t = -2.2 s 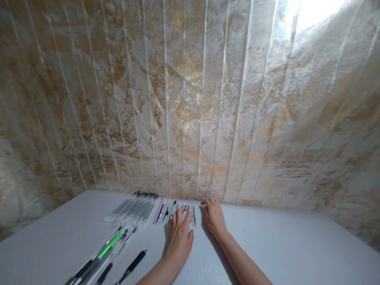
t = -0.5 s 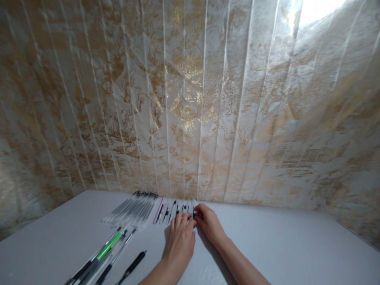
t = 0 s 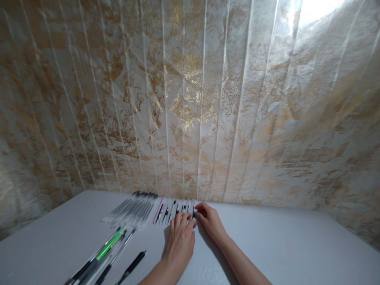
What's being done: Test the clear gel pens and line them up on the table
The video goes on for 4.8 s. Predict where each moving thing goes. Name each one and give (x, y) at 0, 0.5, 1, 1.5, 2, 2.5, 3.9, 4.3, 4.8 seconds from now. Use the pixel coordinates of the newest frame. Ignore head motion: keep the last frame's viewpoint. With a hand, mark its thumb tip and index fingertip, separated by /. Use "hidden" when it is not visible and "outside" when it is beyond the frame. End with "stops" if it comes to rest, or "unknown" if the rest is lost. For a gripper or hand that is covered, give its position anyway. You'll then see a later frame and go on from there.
left hand: (190, 233)/(197, 228) (190, 233)/(198, 225) (151, 226)/(156, 228) (105, 271)/(107, 274) (200, 251)/(202, 246) (200, 249)/(204, 259) (197, 249)/(197, 254) (195, 247)/(195, 251) (192, 243)/(194, 253)
right hand: (200, 215)/(195, 211) (203, 213)/(197, 207) (212, 225)/(207, 220) (218, 237)/(215, 233) (210, 234)/(220, 248) (212, 234)/(222, 252) (217, 226)/(227, 245) (217, 226)/(227, 245) (217, 225)/(223, 243)

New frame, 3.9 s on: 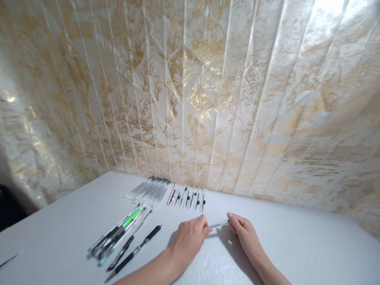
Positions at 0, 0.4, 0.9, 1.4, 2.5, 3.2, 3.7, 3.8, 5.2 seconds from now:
clear gel pen: (217, 225) (215, 223) (215, 221) (212, 217) (203, 216) (213, 203) (207, 199) (207, 199) hidden
thin ink refill: hidden hidden hidden hidden (219, 212) (223, 215) (212, 209) (212, 209) hidden
left hand: (207, 229)/(206, 233) (205, 227)/(205, 231) (203, 224)/(204, 232) (200, 222)/(205, 226) (204, 218)/(203, 220) (209, 218)/(211, 211) (207, 219)/(206, 207) (207, 218)/(206, 206) (205, 212)/(202, 187)
right hand: (227, 212)/(236, 230) (227, 212)/(236, 230) (228, 211)/(232, 228) (226, 215)/(225, 212) (238, 207)/(234, 207) (223, 196)/(223, 203) (220, 204)/(215, 204) (218, 205)/(214, 203) (207, 204)/(205, 199)

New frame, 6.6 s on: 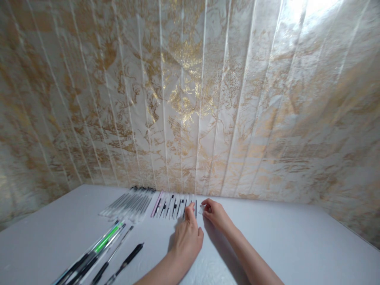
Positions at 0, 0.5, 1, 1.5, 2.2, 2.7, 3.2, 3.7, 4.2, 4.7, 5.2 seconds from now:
clear pen with black grip: (110, 258) (110, 258) (110, 258) (110, 258) (110, 258) (110, 258) (110, 258) (110, 258) (110, 258) (121, 247) (203, 231)
left hand: (195, 229)/(194, 206) (196, 229)/(195, 208) (195, 228)/(194, 207) (193, 227)/(193, 207) (194, 229)/(194, 208) (194, 228)/(194, 207) (194, 228)/(194, 206) (194, 228)/(194, 208) (184, 242)/(188, 231) (101, 265)/(104, 270) (193, 246)/(201, 247)
right hand: (207, 214)/(201, 206) (203, 206)/(199, 204) (206, 211)/(198, 203) (208, 216)/(202, 207) (204, 211)/(197, 209) (206, 211)/(199, 209) (207, 212)/(199, 209) (208, 210)/(201, 209) (213, 210)/(209, 208) (218, 232)/(214, 230) (218, 228)/(210, 226)

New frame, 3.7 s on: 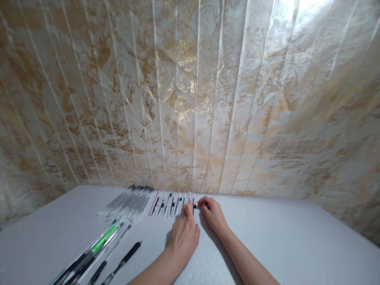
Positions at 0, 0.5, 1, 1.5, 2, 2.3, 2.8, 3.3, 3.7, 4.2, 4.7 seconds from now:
clear pen with black grip: (108, 256) (108, 256) (119, 246) (201, 229) (203, 231) (204, 231) (206, 224) (203, 224) (200, 226) (201, 223) (203, 221)
left hand: (192, 225)/(192, 206) (182, 239)/(186, 228) (99, 264)/(102, 268) (191, 242)/(199, 243) (195, 238)/(200, 236) (198, 239)/(201, 236) (191, 230)/(191, 233) (187, 221)/(185, 237) (185, 219)/(183, 234) stops
right hand: (206, 208)/(199, 206) (211, 207)/(207, 205) (215, 228)/(212, 226) (215, 224)/(208, 223) (210, 219)/(218, 237) (213, 217)/(221, 237) (220, 212)/(225, 232) (217, 217)/(221, 234) (213, 219)/(216, 235) (211, 223)/(212, 227) (217, 213)/(223, 234)

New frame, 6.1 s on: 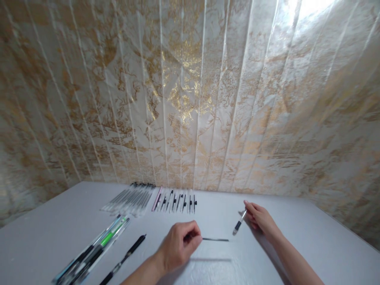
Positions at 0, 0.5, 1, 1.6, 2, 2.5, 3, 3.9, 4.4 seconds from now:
clear pen with black grip: (240, 221) (201, 210) (198, 213) (201, 202) (199, 203) stops
black ink refill: (214, 239) (214, 239) (211, 237) (213, 238) (213, 239) (199, 219) (209, 209) (200, 201) (198, 203)
left hand: (202, 238)/(197, 247) (199, 239)/(199, 244) (198, 238)/(199, 242) (199, 240)/(200, 244) (199, 240)/(199, 244) (191, 228)/(191, 231) (195, 230)/(197, 234) (191, 227)/(193, 230) (191, 228)/(193, 231)
right hand: (242, 200)/(248, 212) (207, 207)/(207, 199) (199, 207)/(202, 213) (204, 199)/(204, 203) (201, 197)/(201, 199) (206, 208)/(201, 208) (216, 212)/(206, 210) (213, 206)/(204, 199) (212, 207)/(201, 199)

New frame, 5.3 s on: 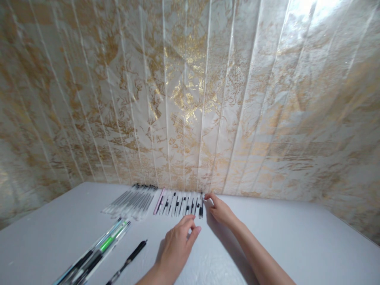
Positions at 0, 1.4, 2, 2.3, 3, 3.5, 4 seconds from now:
clear pen with black grip: (201, 206) (208, 201) stops
small dark pen tip cap: hidden hidden hidden (195, 214) (207, 202) stops
left hand: (197, 227)/(196, 236) (184, 209)/(190, 222) (187, 213)/(184, 210) (191, 214)/(189, 211) (204, 227)/(203, 226) (204, 228)/(204, 228) (205, 230)/(204, 230)
right hand: (215, 210)/(205, 200) (194, 220)/(194, 217) (188, 238)/(189, 236) (200, 222)/(199, 222) (211, 209)/(209, 207) (208, 212)/(206, 205) (212, 208)/(208, 203)

